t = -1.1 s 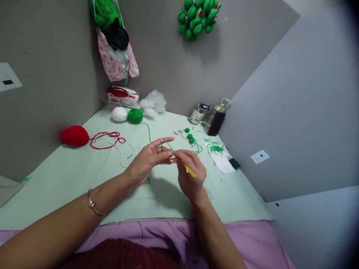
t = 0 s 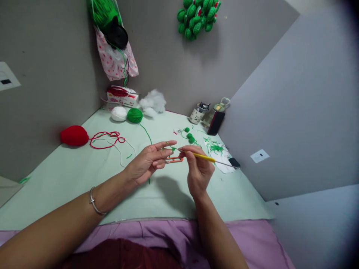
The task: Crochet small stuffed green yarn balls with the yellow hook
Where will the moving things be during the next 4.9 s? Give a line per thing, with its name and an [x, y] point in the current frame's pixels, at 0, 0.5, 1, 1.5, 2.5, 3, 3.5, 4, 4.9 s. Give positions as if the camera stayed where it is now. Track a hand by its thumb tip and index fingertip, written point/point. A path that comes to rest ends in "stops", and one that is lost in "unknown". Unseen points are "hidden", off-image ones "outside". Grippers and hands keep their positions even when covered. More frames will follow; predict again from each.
yellow crochet hook: [206, 158] [203, 152] [207, 153] [198, 155] [206, 160] [195, 162] [209, 152] [205, 149] [201, 154]
left hand: [175, 151]/[178, 144] [177, 155]/[177, 137] [174, 151]/[175, 139] [176, 153]/[178, 140] stops
right hand: [188, 152]/[183, 149] [185, 150]/[179, 151] [189, 152]/[183, 149] [180, 153]/[176, 151] [189, 154]/[182, 151] [179, 155]/[173, 150] [194, 148]/[188, 148] [190, 147]/[183, 148] [186, 150]/[180, 149]

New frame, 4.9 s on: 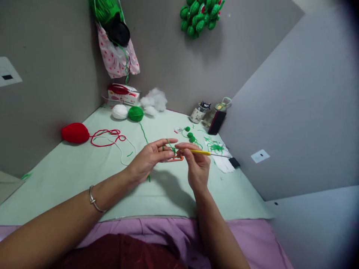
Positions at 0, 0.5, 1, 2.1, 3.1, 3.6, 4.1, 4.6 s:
yellow crochet hook: [202, 152] [200, 160] [203, 150] [204, 149] [199, 155] [208, 152] [204, 147] [206, 149]

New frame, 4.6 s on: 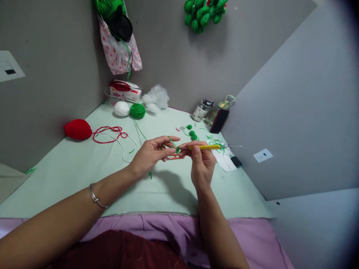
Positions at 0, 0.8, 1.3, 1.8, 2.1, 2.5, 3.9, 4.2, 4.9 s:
yellow crochet hook: [210, 147] [199, 163] [208, 147] [180, 170] [206, 160] [202, 153] [210, 149] [202, 151] [198, 158]
small green crochet piece: [178, 151] [176, 148] [177, 150] [175, 149] [173, 144] [178, 149] [172, 145] [178, 149] [177, 149]
right hand: [195, 146]/[189, 146] [184, 153]/[177, 147] [192, 145]/[185, 145] [178, 157]/[167, 150] [188, 152]/[183, 147] [186, 148]/[181, 145] [195, 145]/[190, 145] [185, 147]/[182, 144] [179, 149]/[180, 148]

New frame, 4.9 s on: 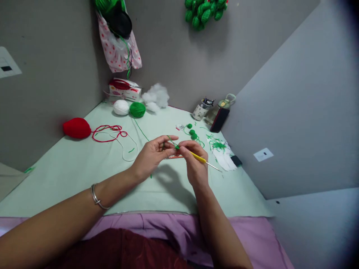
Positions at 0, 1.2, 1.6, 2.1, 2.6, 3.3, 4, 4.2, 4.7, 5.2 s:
yellow crochet hook: [199, 158] [196, 153] [196, 154] [197, 158] [198, 156] [203, 150] [208, 154] [206, 160] stops
left hand: [179, 149]/[179, 139] [171, 145]/[174, 138] [178, 146]/[177, 135] [178, 148]/[175, 138] [179, 148]/[178, 137] [179, 151]/[179, 139] [178, 150]/[178, 139] [178, 147]/[177, 137] [177, 148]/[175, 136] [176, 144]/[178, 136]
right hand: [179, 148]/[180, 147] [179, 147]/[183, 145] [180, 147]/[183, 146] [177, 148]/[179, 146] [179, 147]/[181, 145] [185, 146]/[182, 145] [189, 151]/[183, 148] [186, 154]/[180, 149] [183, 153]/[178, 149] [184, 151]/[180, 147]

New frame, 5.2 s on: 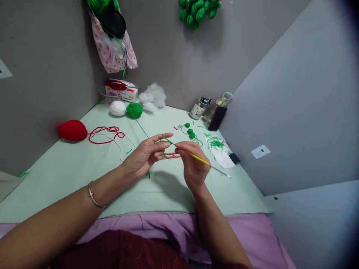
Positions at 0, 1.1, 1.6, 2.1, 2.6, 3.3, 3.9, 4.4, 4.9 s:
yellow crochet hook: [201, 159] [207, 146] [207, 143] [208, 152] [183, 166] [206, 145] [191, 165] [199, 155] [206, 147]
right hand: [181, 150]/[176, 146] [190, 143]/[185, 144] [191, 144]/[184, 146] [188, 147]/[182, 144] [175, 152]/[168, 147] [189, 143]/[183, 143] [179, 153]/[172, 149] [179, 151]/[173, 146] [188, 144]/[182, 144]

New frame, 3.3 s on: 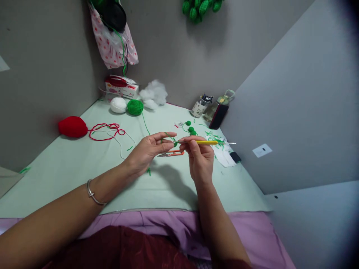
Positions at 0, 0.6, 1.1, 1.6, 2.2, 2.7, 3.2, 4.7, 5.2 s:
yellow crochet hook: [208, 143] [192, 163] [201, 153] [208, 145] [207, 152] [212, 143] [201, 155] [209, 144] [201, 153]
right hand: [190, 140]/[184, 140] [181, 151]/[173, 146] [180, 148]/[175, 143] [189, 141]/[183, 141] [187, 147]/[181, 144] [193, 141]/[186, 142] [182, 147]/[177, 143] [191, 142]/[185, 142] [183, 146]/[178, 143]

